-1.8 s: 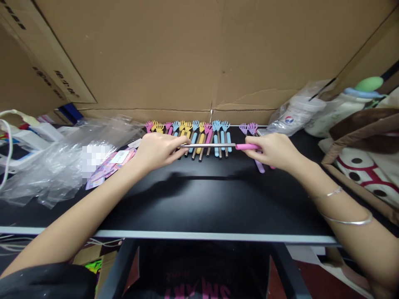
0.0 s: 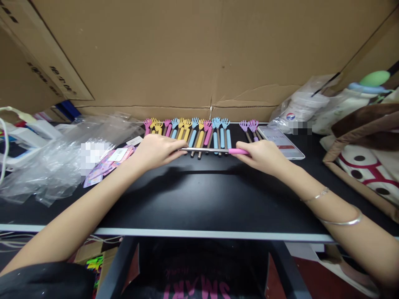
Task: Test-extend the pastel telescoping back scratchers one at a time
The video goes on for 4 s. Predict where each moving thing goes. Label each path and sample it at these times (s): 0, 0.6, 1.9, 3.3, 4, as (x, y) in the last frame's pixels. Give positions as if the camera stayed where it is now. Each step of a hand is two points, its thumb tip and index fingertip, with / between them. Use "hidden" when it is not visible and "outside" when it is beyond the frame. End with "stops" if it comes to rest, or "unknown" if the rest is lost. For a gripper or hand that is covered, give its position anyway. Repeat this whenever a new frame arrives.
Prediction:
pink-claw back scratcher with metal shaft: (195, 149) (195, 150) (197, 150) (198, 152) (200, 156)
left hand: (185, 150)/(180, 149) (188, 151)/(183, 149) (188, 150)/(184, 149) (190, 153)/(192, 148) (192, 158)/(193, 154)
right hand: (232, 153)/(243, 156) (233, 151)/(246, 154) (232, 155)/(239, 154) (230, 157)/(233, 155) (228, 157)/(233, 157)

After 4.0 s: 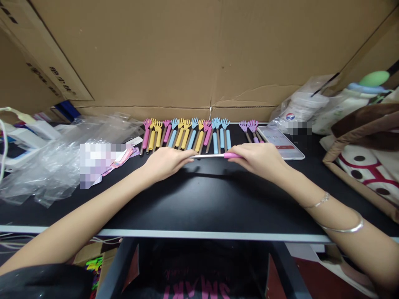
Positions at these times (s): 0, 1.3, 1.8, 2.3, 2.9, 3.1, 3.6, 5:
pink-claw back scratcher with metal shaft: (199, 156) (200, 158) (201, 162) (202, 160) (203, 165) (204, 165) (204, 160) (202, 161)
pink handle sleeve: (239, 155) (236, 160) (235, 159) (235, 163) (235, 163) (235, 163) stops
left hand: (191, 159)/(193, 154) (194, 160)/(194, 156) (196, 165)/(195, 167) (197, 160)/(194, 157) (199, 167)/(201, 165) (200, 167)/(201, 165) (198, 162)/(200, 157) (198, 164)/(194, 162)
right hand: (227, 157)/(233, 158) (223, 162)/(231, 165) (223, 161)/(234, 161) (223, 166)/(228, 169) (224, 166)/(235, 166) (224, 166)/(233, 165) (224, 165)/(230, 169) (222, 163)/(234, 163)

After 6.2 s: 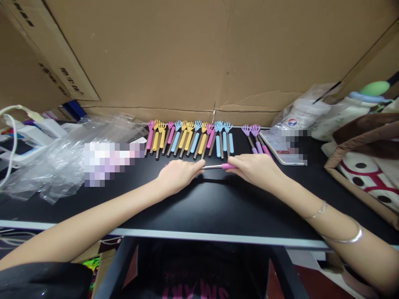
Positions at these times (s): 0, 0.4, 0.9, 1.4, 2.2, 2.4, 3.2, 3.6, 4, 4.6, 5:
pink-claw back scratcher with metal shaft: (207, 168) (208, 168) (208, 168) (207, 167) (200, 158) (201, 157) (200, 158) (201, 157) (201, 160) (203, 166) (201, 160)
left hand: (201, 171)/(196, 169) (204, 171)/(200, 173) (201, 169)/(199, 167) (202, 170)/(200, 170) (193, 160)/(186, 161) (193, 160)/(186, 160) (194, 159)/(186, 162) (196, 157)/(187, 158) (197, 160)/(188, 160) (197, 168)/(190, 175) (196, 159)/(189, 162)
right hand: (225, 168)/(237, 168) (225, 167)/(237, 167) (223, 171)/(232, 176) (222, 169)/(234, 170) (235, 164)/(242, 164) (235, 161)/(243, 162) (232, 164)/(240, 163) (230, 167)/(234, 170) (230, 169)/(234, 174) (231, 164)/(243, 164) (231, 162)/(241, 163)

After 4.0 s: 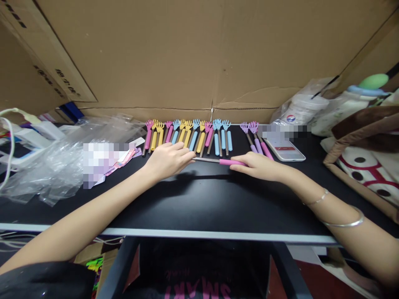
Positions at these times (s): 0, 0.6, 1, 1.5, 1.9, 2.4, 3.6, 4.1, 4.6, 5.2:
left hand: (195, 158)/(186, 158) (196, 166)/(189, 174) (194, 158)/(188, 161) (194, 156)/(187, 158) (195, 163)/(187, 165) (196, 168)/(187, 173) (198, 162)/(188, 164) (196, 168)/(186, 171) (197, 168)/(188, 174) (198, 162)/(188, 164)
right hand: (228, 167)/(233, 172) (229, 162)/(241, 161) (230, 160)/(240, 161) (225, 169)/(234, 175) (227, 165)/(234, 166) (227, 162)/(239, 164) (227, 172)/(235, 181) (227, 166)/(236, 166) (227, 162)/(241, 163) (227, 170)/(229, 173)

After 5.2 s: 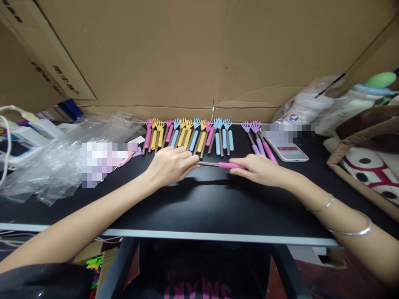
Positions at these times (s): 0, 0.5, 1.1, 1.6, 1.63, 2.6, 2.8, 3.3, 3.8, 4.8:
pink-claw back scratcher with metal shaft: (203, 164) (203, 164) (205, 168) (203, 163) (203, 163) (203, 164) (203, 162) (202, 161) (203, 166) (203, 155)
pink handle sleeve: (234, 166) (233, 165) (233, 163) (234, 161) (234, 161) (233, 166) (232, 165) (229, 166) (228, 166) (235, 156)
left hand: (199, 162)/(188, 164) (199, 164)/(188, 166) (200, 170)/(190, 177) (198, 164)/(189, 169) (199, 164)/(188, 169) (200, 163)/(189, 165) (199, 163)/(190, 165) (199, 160)/(196, 159) (200, 166)/(191, 167) (193, 153)/(188, 157)
right hand: (228, 170)/(230, 173) (228, 168)/(232, 171) (229, 164)/(242, 165) (229, 163)/(240, 163) (229, 164)/(239, 163) (227, 170)/(227, 170) (226, 169)/(232, 170) (223, 170)/(236, 174) (224, 168)/(234, 168) (231, 159)/(243, 160)

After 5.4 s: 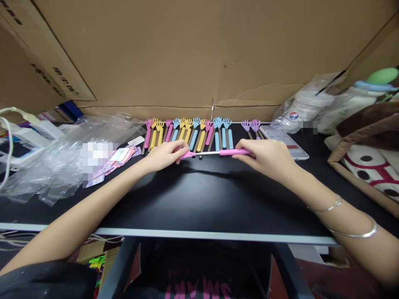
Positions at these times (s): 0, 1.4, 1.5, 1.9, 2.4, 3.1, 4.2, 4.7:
pink handle sleeve: (235, 152) (235, 161) (236, 161) (236, 156) (236, 156) (234, 161) (236, 158) (239, 161)
left hand: (190, 148)/(184, 156) (192, 152)/(190, 152) (192, 153)/(189, 153) (194, 156)/(189, 157) (198, 162)/(191, 167) (195, 157)/(189, 158) (197, 161)/(191, 165) (193, 163)/(193, 157)
right hand: (233, 154)/(242, 154) (229, 163)/(234, 173) (229, 163)/(234, 172) (229, 159)/(237, 164) (229, 159)/(242, 159) (227, 162)/(232, 169) (227, 161)/(239, 162) (230, 165)/(231, 160)

